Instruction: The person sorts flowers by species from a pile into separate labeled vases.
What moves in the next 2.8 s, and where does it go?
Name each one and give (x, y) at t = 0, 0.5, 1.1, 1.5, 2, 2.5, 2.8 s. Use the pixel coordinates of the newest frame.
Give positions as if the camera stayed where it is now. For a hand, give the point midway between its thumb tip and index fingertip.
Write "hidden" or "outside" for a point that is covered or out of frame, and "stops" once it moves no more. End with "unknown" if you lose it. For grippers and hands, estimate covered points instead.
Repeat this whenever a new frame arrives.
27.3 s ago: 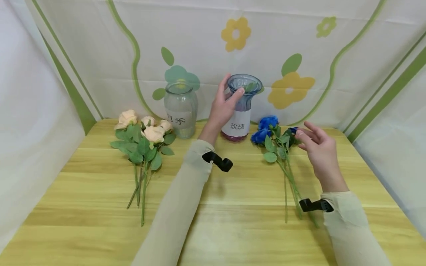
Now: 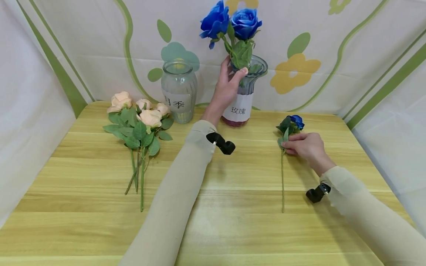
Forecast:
blue rose with stem: (285, 137) (284, 135) (282, 130) (283, 134) (282, 132) (289, 118) (293, 106)
right hand: (286, 142) (287, 134) (285, 127) (285, 133) (284, 133) (289, 117) (293, 105)

